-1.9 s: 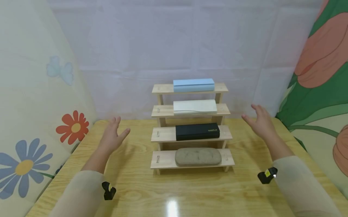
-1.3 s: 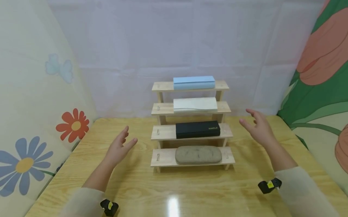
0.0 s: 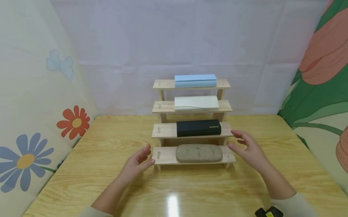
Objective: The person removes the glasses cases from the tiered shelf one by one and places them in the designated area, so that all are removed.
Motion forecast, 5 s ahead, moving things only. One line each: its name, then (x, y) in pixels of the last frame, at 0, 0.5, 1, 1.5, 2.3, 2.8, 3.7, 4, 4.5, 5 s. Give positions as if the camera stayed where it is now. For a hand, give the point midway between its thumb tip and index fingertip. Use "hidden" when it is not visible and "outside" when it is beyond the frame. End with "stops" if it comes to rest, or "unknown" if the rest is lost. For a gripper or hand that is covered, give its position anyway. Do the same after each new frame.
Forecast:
beige oval glasses case: (199, 153) (199, 153) (199, 153) (199, 153) (199, 153) (200, 153) (212, 149) (221, 143) (236, 134) (257, 127)
right hand: (217, 137) (210, 144) (206, 149) (202, 151) (195, 152) (194, 152) (208, 147) (218, 142) (233, 134) (252, 127)

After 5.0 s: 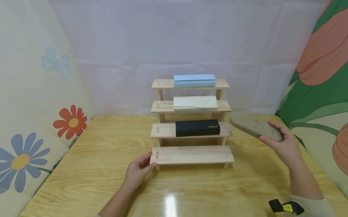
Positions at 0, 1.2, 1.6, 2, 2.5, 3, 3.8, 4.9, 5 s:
beige oval glasses case: (256, 127) (259, 131) (261, 132) (260, 133) (260, 133) (260, 132) (261, 132) stops

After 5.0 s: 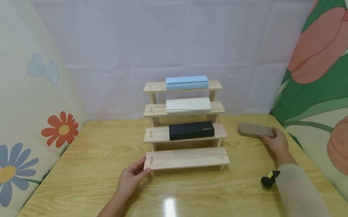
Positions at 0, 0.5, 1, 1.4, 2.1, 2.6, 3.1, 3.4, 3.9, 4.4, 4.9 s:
right hand: (255, 129) (249, 121) (239, 118) (228, 117) (207, 123) (194, 126) (187, 126) (184, 128) (183, 129) (183, 129) (187, 127)

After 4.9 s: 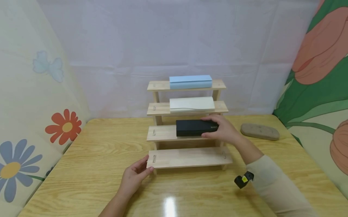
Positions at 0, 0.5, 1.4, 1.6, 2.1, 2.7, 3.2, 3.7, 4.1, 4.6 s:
black rectangular glasses case: (198, 128) (206, 125) (226, 120) (231, 119) (242, 118) (254, 120) (262, 124) (265, 130) (263, 135) (262, 139)
right hand: (190, 126) (197, 124) (217, 120) (222, 119) (233, 119) (246, 121) (254, 125) (256, 131) (254, 135) (252, 139)

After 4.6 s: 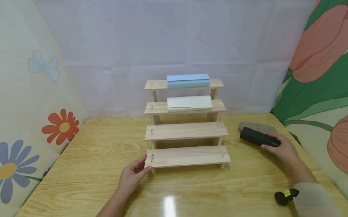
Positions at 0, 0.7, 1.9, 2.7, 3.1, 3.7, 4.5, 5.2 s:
right hand: (250, 138) (248, 140) (249, 143) (257, 140) (261, 140) (262, 136) (262, 133) (253, 120)

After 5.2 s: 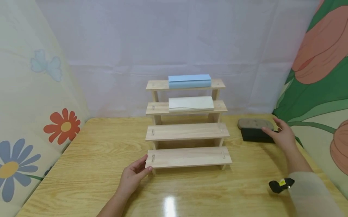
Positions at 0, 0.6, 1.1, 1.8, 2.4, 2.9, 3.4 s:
right hand: (255, 121) (237, 110) (224, 105) (208, 103) (197, 101) (190, 101) (185, 103)

